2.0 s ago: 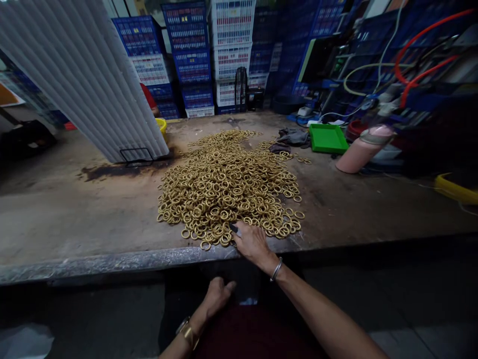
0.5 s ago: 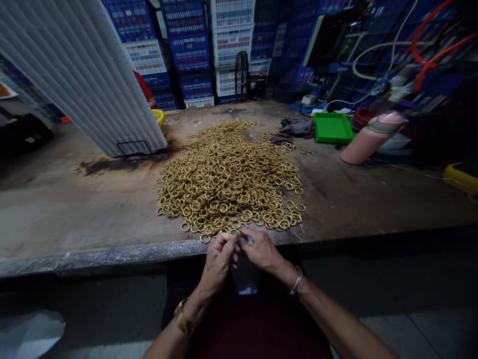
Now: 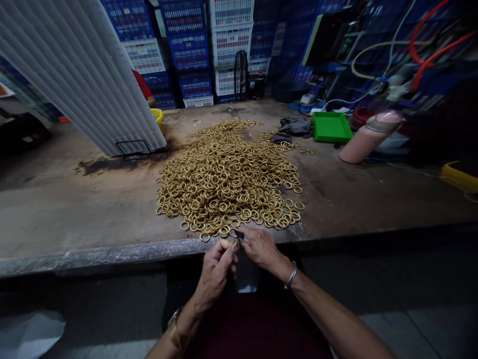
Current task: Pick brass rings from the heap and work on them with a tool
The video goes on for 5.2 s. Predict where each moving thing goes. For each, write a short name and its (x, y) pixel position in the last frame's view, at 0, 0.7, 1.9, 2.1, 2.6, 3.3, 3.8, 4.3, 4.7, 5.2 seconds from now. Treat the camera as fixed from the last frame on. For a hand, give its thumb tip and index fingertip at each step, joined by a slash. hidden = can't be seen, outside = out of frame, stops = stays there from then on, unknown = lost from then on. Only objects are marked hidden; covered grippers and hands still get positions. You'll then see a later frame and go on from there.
small dark scraping tool: (240, 235) (228, 225) (244, 233) (245, 230) (236, 245) (241, 236) (239, 246) (232, 223) (231, 221) (245, 224)
brass ring: (235, 244) (217, 260) hidden hidden hidden hidden hidden hidden hidden hidden
brass ring: hidden hidden (230, 241) (231, 241) (227, 245) (231, 241) (228, 247) (217, 250) hidden hidden
left hand: (234, 247)/(236, 255) (216, 242)/(218, 253) (230, 241)/(235, 253) (230, 242)/(234, 248) (227, 242)/(231, 248) (228, 243)/(229, 248) (228, 246)/(230, 254) (216, 242)/(220, 249) (215, 240)/(218, 244) (225, 234)/(227, 234)
right hand: (244, 240)/(239, 238) (230, 228)/(230, 226) (232, 235)/(236, 242) (233, 233)/(236, 240) (240, 249)/(235, 249) (241, 240)/(237, 241) (238, 250)/(235, 254) (231, 227)/(230, 220) (230, 223)/(231, 218) (231, 228)/(236, 230)

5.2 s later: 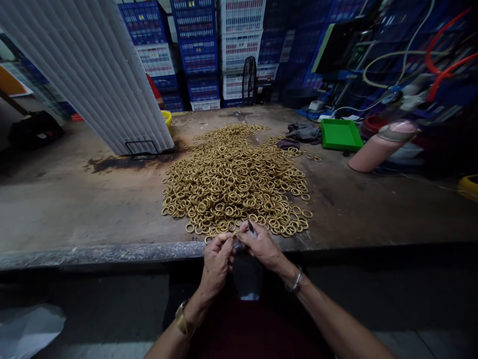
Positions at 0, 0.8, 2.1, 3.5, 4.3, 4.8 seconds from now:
small dark scraping tool: (252, 229) (249, 238) (239, 233) (252, 238) (241, 253) (234, 234)
handful of brass rings: hidden hidden (215, 263) hidden hidden (214, 274)
left hand: (232, 238)/(233, 239) (232, 239)/(234, 246) (216, 242)/(220, 248) (233, 245)/(235, 254) (234, 249)/(235, 261) (218, 251)/(222, 258)
right hand: (238, 233)/(243, 235) (240, 238)/(241, 243) (237, 236)/(240, 229) (241, 237)/(241, 243) (242, 257)/(237, 260) (233, 239)/(234, 233)

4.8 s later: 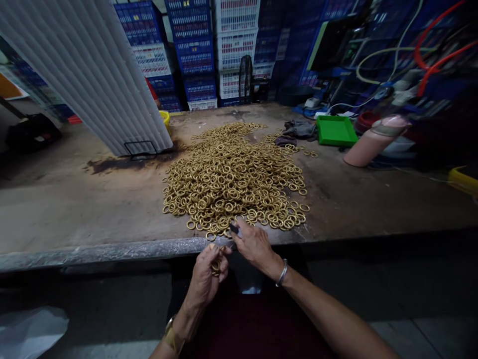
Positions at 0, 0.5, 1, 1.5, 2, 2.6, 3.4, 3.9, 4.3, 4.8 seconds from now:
small dark scraping tool: (235, 229) (234, 227) (247, 235) (249, 233) (244, 240) (240, 230) (238, 235) (247, 237) (246, 230) (248, 233)
brass ring: hidden hidden (233, 235) (237, 239) (235, 239) (228, 246) hidden hidden hidden hidden
handful of brass rings: (216, 267) (218, 259) hidden hidden hidden (224, 266) (221, 259) hidden hidden hidden
left hand: (219, 245)/(224, 252) (221, 239)/(223, 244) (232, 235)/(231, 243) (236, 237)/(237, 244) (233, 237)/(235, 246) (227, 243)/(230, 250) (225, 238)/(227, 243) (230, 238)/(231, 247) (232, 240)/(234, 245) (233, 240)/(235, 248)
right hand: (233, 234)/(235, 228) (235, 231)/(234, 227) (238, 236)/(238, 236) (238, 231)/(241, 238) (241, 241)/(239, 245) (244, 235)/(240, 230) (236, 238)/(235, 235) (235, 236)/(236, 241) stops

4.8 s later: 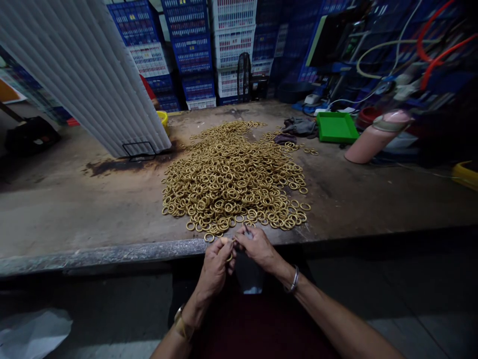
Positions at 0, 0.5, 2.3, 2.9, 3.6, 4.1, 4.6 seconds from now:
small dark scraping tool: (247, 233) (238, 245) (240, 218) (252, 226) (252, 232) (241, 243) (250, 217)
brass ring: hidden hidden (231, 227) (237, 236) (238, 239) (235, 242) hidden
handful of brass rings: hidden hidden (220, 245) (226, 247) (230, 263) (229, 264) (228, 266)
left hand: (232, 241)/(235, 249) (231, 240)/(233, 249) (232, 239)/(229, 231) (239, 240)/(241, 242) (236, 240)/(238, 246) (235, 238)/(236, 246) (230, 243)/(234, 251)
right hand: (236, 234)/(238, 241) (241, 248)/(236, 250) (238, 223)/(237, 224) (239, 231)/(242, 235) (242, 233)/(242, 238) (247, 247)/(241, 246) (249, 221)/(248, 217)

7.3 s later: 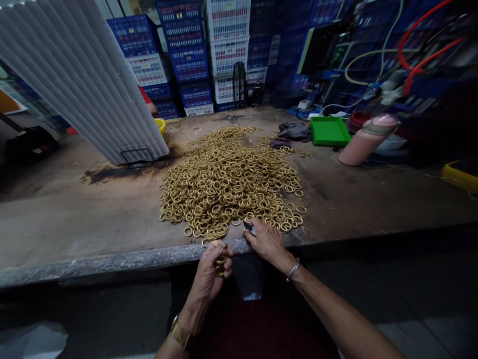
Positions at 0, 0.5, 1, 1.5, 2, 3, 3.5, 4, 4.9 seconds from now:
small dark scraping tool: (249, 227) (245, 238) (239, 244) (246, 240) (247, 239) (245, 235) (248, 216) (253, 217) (259, 226)
brass ring: (244, 235) (236, 243) (232, 247) (232, 246) (234, 248) (241, 264) hidden hidden hidden
handful of brass rings: (220, 267) (224, 265) (229, 261) (230, 260) (232, 262) (235, 282) hidden hidden hidden
left hand: (223, 246)/(224, 246) (230, 246)/(229, 246) (230, 245)/(232, 250) (231, 246)/(233, 249) (234, 248)/(236, 255) (238, 265)/(238, 272) (229, 264)/(233, 263) (246, 281)/(244, 284) (247, 245)/(252, 239)
right hand: (247, 232)/(250, 227) (238, 240)/(237, 238) (234, 247)/(233, 243) (234, 239)/(236, 246) (235, 239)/(236, 247) (249, 240)/(244, 237) (248, 221)/(251, 217) (253, 219)/(252, 217) (247, 236)/(251, 236)

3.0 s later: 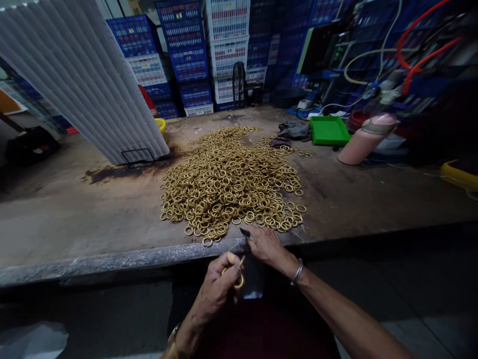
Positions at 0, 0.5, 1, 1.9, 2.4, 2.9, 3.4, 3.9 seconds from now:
small dark scraping tool: (245, 233) (249, 215) (254, 216) (260, 225) (257, 228) (258, 228) (258, 236) (248, 244)
left hand: (239, 263)/(239, 270) (230, 263)/(233, 262) (247, 279)/(245, 283) (247, 243)/(253, 238) (251, 238)/(249, 241) (248, 241)/(249, 244) (243, 240)/(244, 246) (243, 244)/(243, 251)
right hand: (250, 239)/(245, 236) (249, 219)/(251, 216) (253, 218)/(253, 216) (248, 235)/(251, 235) (245, 232)/(247, 235) (247, 231)/(250, 238) (248, 236)/(250, 243) (249, 247)/(245, 250)

